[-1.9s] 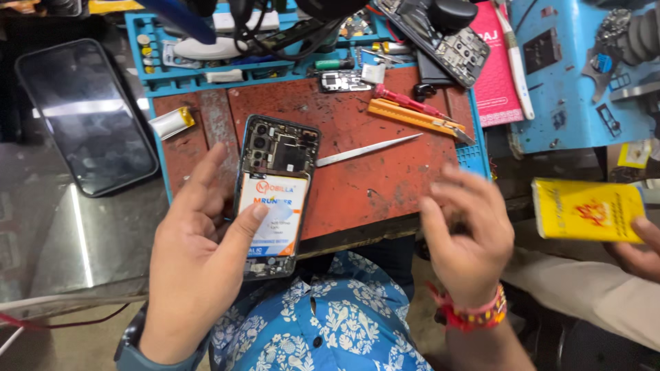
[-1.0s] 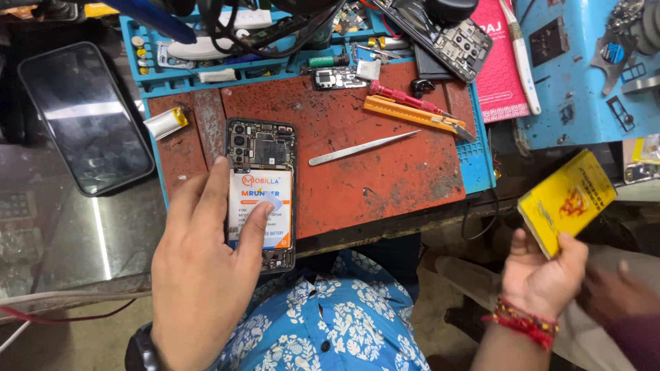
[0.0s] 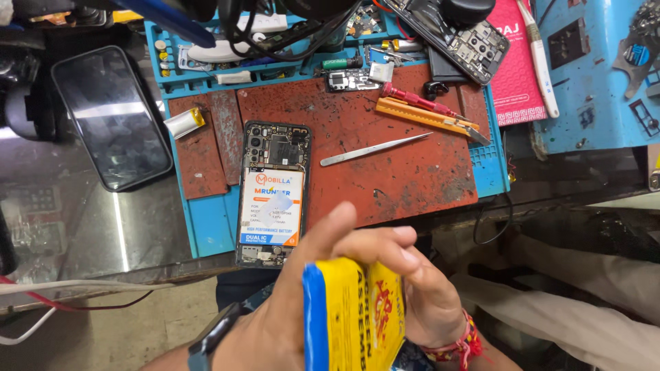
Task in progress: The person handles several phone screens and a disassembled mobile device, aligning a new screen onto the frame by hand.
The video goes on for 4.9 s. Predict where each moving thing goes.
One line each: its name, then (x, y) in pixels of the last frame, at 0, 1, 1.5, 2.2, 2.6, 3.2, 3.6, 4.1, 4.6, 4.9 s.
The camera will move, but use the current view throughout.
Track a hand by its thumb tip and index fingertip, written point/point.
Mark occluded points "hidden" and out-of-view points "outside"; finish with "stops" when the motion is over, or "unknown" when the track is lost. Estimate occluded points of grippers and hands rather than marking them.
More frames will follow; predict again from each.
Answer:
yellow screen assembly package: (356, 314) (452, 122) (392, 107) stops
black Lilyshine replacement screen: hidden (476, 229) (505, 233) (446, 271) (444, 288) (444, 299) (441, 267) (477, 221) (465, 236) (499, 224)
left hand: (376, 352)/(332, 215) (463, 193)/(436, 31) (493, 204)/(464, 120) (430, 254)/(444, 244) (429, 278)/(443, 265) (429, 284)/(443, 272) (426, 258)/(441, 246) (375, 234)/(348, 174) (429, 267)/(437, 244) (412, 254)/(392, 193)
right hand: (417, 271)/(374, 247) (504, 255)/(486, 229) (510, 278)/(509, 227) (510, 248)/(493, 216) (496, 252)/(504, 234) (501, 273)/(508, 265) (481, 271)/(453, 227) (485, 242)/(486, 221) (457, 286)/(457, 244) (464, 272)/(466, 241)

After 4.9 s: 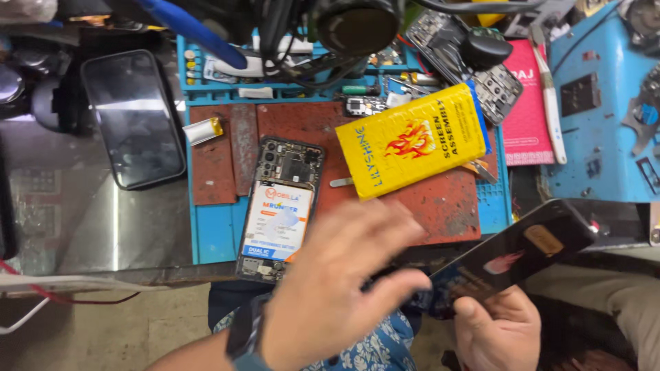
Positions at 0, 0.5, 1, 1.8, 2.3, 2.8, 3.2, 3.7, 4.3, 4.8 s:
disassembled phone with teal frame and exposed battery: (282, 209) (285, 200) (248, 205) (369, 214) (374, 221) (333, 206) (351, 225) (361, 216) (363, 213) (336, 204)
black Lilyshine replacement screen: (502, 261) (488, 234) (450, 247) (450, 251) (447, 252) (472, 190) (463, 185) stops
left hand: (415, 281)/(401, 220) (308, 235)/(244, 158) (255, 242)/(203, 139) (348, 233)/(363, 173) (353, 240)/(371, 182) (311, 219)/(334, 170) (330, 239)/(352, 186) (346, 236)/(357, 178) (357, 258)/(335, 158) (333, 243)/(323, 154)
right hand: (464, 304)/(469, 273) (461, 281)/(464, 254) (441, 290)/(447, 255) (430, 314)/(496, 216) (449, 313)/(461, 208) (462, 228)/(499, 178) (449, 228)/(488, 196) (499, 189)/(509, 180) (377, 299)/(380, 289) (498, 229)/(505, 231)

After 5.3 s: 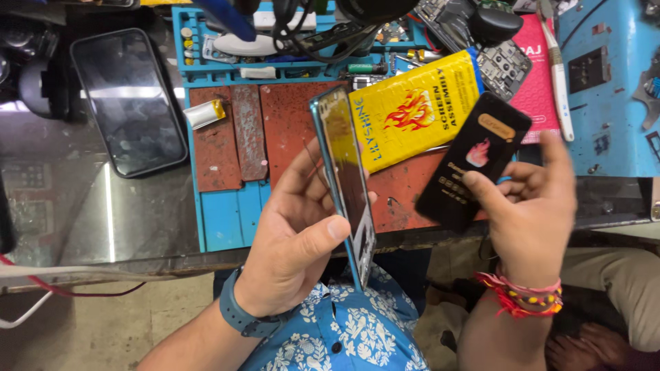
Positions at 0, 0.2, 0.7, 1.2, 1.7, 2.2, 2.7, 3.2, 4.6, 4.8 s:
disassembled phone with teal frame and exposed battery: (345, 188) (355, 189) (374, 201) (379, 205) (379, 207) (376, 219) (380, 217) (394, 210) (338, 233) (334, 236)
black Lilyshine replacement screen: (473, 162) (494, 170) (452, 225) (442, 219) (425, 214) (410, 220) (397, 219) hidden hidden hidden
left hand: (343, 224)/(333, 139) (344, 220)/(343, 138) (361, 228)/(361, 150) (373, 236)/(363, 151) (373, 241)/(375, 155) (362, 253)/(389, 164) (360, 251)/(386, 164) (381, 248)/(378, 160) (318, 292)/(355, 169) (322, 301)/(354, 170)
right hand: (475, 177)/(539, 132) (505, 185)/(576, 141) (465, 255)/(552, 176) (455, 248)/(543, 176) (442, 239)/(509, 166) (425, 239)/(467, 170) (405, 229)/(422, 182) (404, 230)/(412, 201) (435, 255)/(390, 262) (429, 260)/(392, 253)

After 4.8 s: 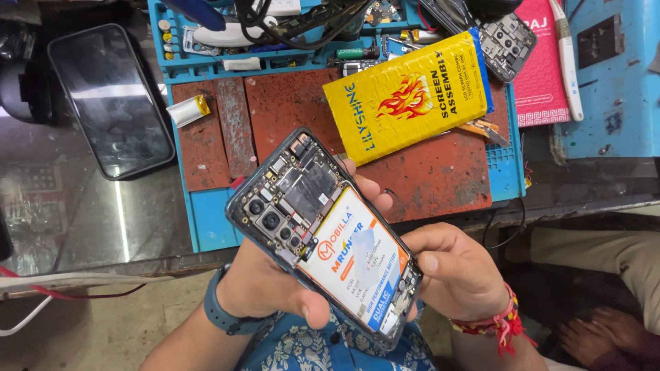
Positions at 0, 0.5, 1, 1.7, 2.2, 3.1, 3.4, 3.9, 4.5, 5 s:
disassembled phone with teal frame and exposed battery: (328, 235) (335, 271) (323, 270) (324, 273) (329, 276) (324, 268) (340, 260) (377, 252) (400, 263) (395, 258)
left hand: (309, 314)/(346, 165) (337, 359)/(348, 190) (332, 352)/(328, 185) (320, 344)/(326, 191) (323, 288)/(341, 200) (332, 365)/(346, 200) (337, 357)/(355, 191) (397, 340)/(384, 181) (407, 355)/(422, 211) (399, 347)/(413, 209)
right hand: (429, 255)/(391, 249) (424, 262)/(397, 242) (426, 277)/(428, 250) (413, 268)/(421, 263) (414, 274)/(423, 269) (420, 301)/(419, 282) (414, 290)/(425, 264) (373, 347)/(395, 270) (414, 292)/(416, 281) (405, 288)/(415, 279)

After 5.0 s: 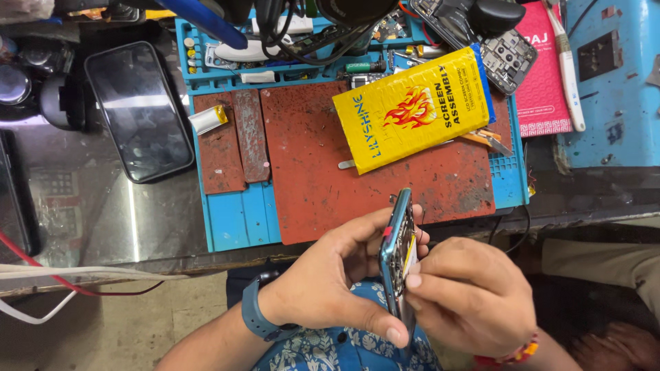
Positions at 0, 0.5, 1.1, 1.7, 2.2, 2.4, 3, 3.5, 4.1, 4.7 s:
disassembled phone with teal frame and exposed battery: (399, 258) (394, 254) (390, 253) (408, 233) (351, 264) (348, 259) (348, 254) (326, 225) (324, 222) (331, 223)
black Lilyshine replacement screen: hidden hidden hidden (407, 239) (351, 266) (348, 261) (348, 256) (326, 225) (324, 222) (331, 227)
left hand: (402, 341)/(417, 213) (401, 335)/(412, 213) (400, 318)/(400, 200) (381, 270)/(371, 192) (267, 198)/(383, 202) (259, 196)/(380, 200) (264, 192)/(373, 196) (231, 166)/(345, 156) (236, 161)/(342, 169) (248, 176)/(360, 181)
right hand: (409, 287)/(416, 276) (400, 287)/(406, 276) (389, 310)/(403, 260) (440, 264)/(434, 227) (402, 271)/(382, 256) (403, 264)/(381, 263) (403, 254)/(367, 248) (390, 269)/(372, 264) (403, 248)/(396, 250) (405, 247)/(398, 249)

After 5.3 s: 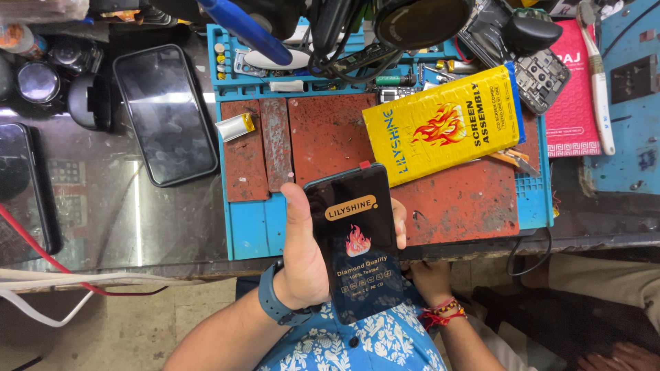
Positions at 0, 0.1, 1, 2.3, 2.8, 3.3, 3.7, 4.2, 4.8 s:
disassembled phone with teal frame and exposed battery: (356, 241) (356, 241) (353, 241) (353, 241) (353, 244) (358, 243) (366, 242) (371, 243) (367, 238)
black Lilyshine replacement screen: (357, 244) (357, 244) (354, 244) (354, 244) (354, 247) (359, 246) (368, 247) (373, 247) (369, 242)
left hand: (276, 186)/(388, 197) (276, 186)/(386, 198) (274, 186)/(385, 196) (274, 187)/(383, 196) (274, 188)/(385, 201) (279, 189)/(391, 200) (366, 214)/(382, 194) (379, 213)/(386, 198) (375, 206)/(382, 192)
right hand: (412, 254)/(406, 255) (412, 254)/(405, 255) (411, 255)/(404, 254) (408, 254)/(403, 254) (414, 296)/(382, 279) (419, 282)/(381, 259) (427, 294)/(398, 252) (415, 313)/(416, 231) (409, 315)/(411, 231)

